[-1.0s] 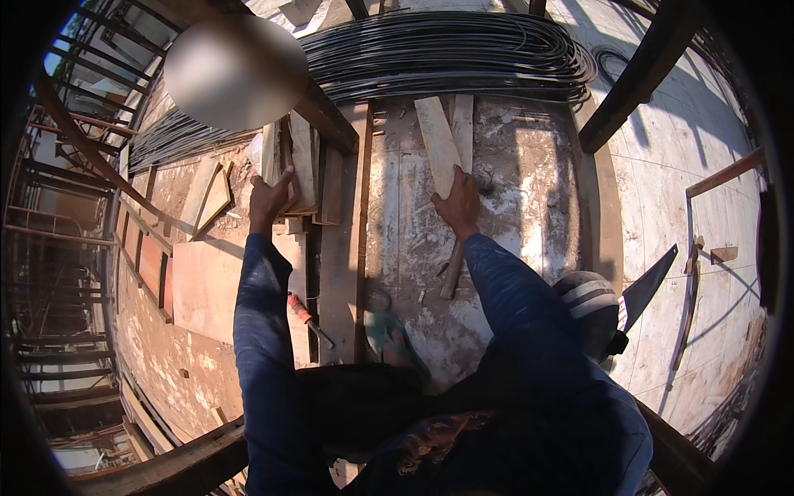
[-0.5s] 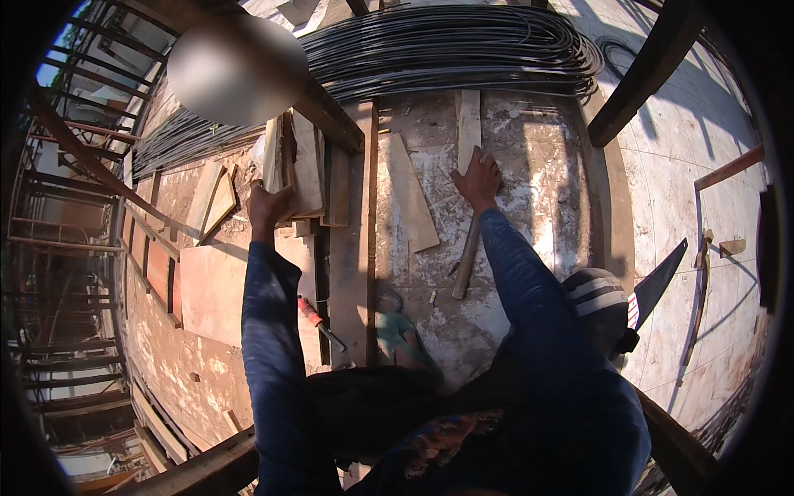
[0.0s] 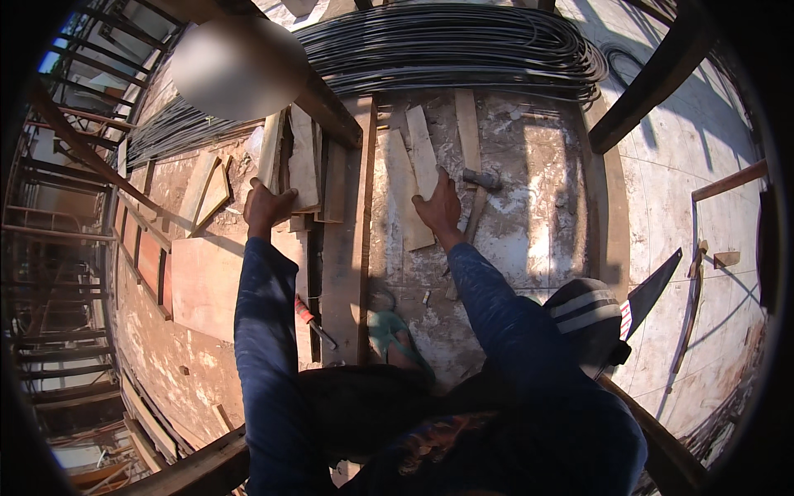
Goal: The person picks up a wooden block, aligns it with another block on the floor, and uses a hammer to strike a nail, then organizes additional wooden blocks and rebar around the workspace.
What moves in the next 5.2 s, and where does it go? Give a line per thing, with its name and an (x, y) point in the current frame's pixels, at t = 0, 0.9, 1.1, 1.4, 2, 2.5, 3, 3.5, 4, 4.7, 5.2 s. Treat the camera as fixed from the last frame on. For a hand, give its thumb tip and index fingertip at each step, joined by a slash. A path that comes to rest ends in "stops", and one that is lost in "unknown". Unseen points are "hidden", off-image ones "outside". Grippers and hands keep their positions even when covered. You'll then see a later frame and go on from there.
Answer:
short pale wooden plank: (407, 198) (407, 198) (407, 198) (407, 198) (407, 198) (407, 198) (407, 198) (403, 186) (389, 179) (403, 201) (330, 89)
short pale wooden plank: (423, 154) (403, 186) (403, 186) (403, 186) (403, 186) (403, 186) (403, 186) (398, 185) (398, 175) (420, 190) (382, 74)
narrow wooden plank: (468, 134) (468, 134) (468, 134) (467, 138) (420, 151) (452, 138) (396, 176) (409, 184) (402, 167) (423, 183) (392, 66)
hammer with wooden handle: (475, 221) (480, 221) (508, 225) (491, 229) stops
left hand: (295, 192)/(258, 184) (297, 191)/(260, 186) (296, 190)/(261, 186) (296, 192)/(261, 187) (296, 192)/(259, 187) (291, 195)/(255, 192) (289, 193)/(256, 187) (290, 189)/(262, 188) (298, 192)/(261, 186) (300, 173)/(254, 166) (412, 152)/(347, 111)
right hand: (420, 198)/(443, 168) (446, 211)/(474, 197) (468, 205)/(498, 194) (459, 183)/(474, 166) (450, 187)/(451, 178) (446, 174)/(463, 168) (401, 233)/(419, 218) (398, 230)/(428, 216) (410, 227)/(430, 197) (424, 226)/(444, 190) (350, 200)/(403, 155)

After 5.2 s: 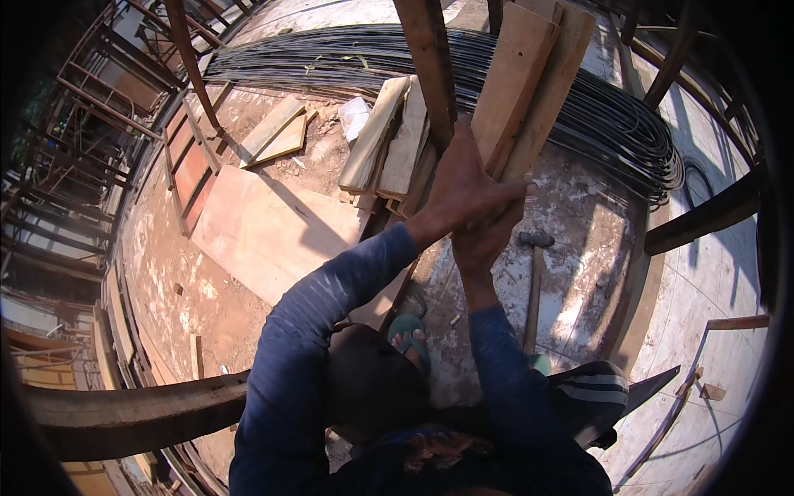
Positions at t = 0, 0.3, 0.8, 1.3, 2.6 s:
short pale wooden plank: (509, 105) (248, 66) (278, 231) (271, 242) (293, 207)
short pale wooden plank: (526, 109) (264, 68) (285, 233) (277, 245) (294, 211)
narrow wooden plank: (543, 109) (298, 67) (290, 233) (284, 245) (296, 211)
left hand: (530, 187)/(488, 126) (353, 85)/(300, 63) (292, 244)/(268, 235) (274, 255)/(249, 250) (312, 167)/(299, 168)
right hand: (454, 204)/(516, 186) (442, 208)/(490, 169) (476, 286)/(493, 264) (472, 288)/(486, 266) (470, 289)/(487, 269)

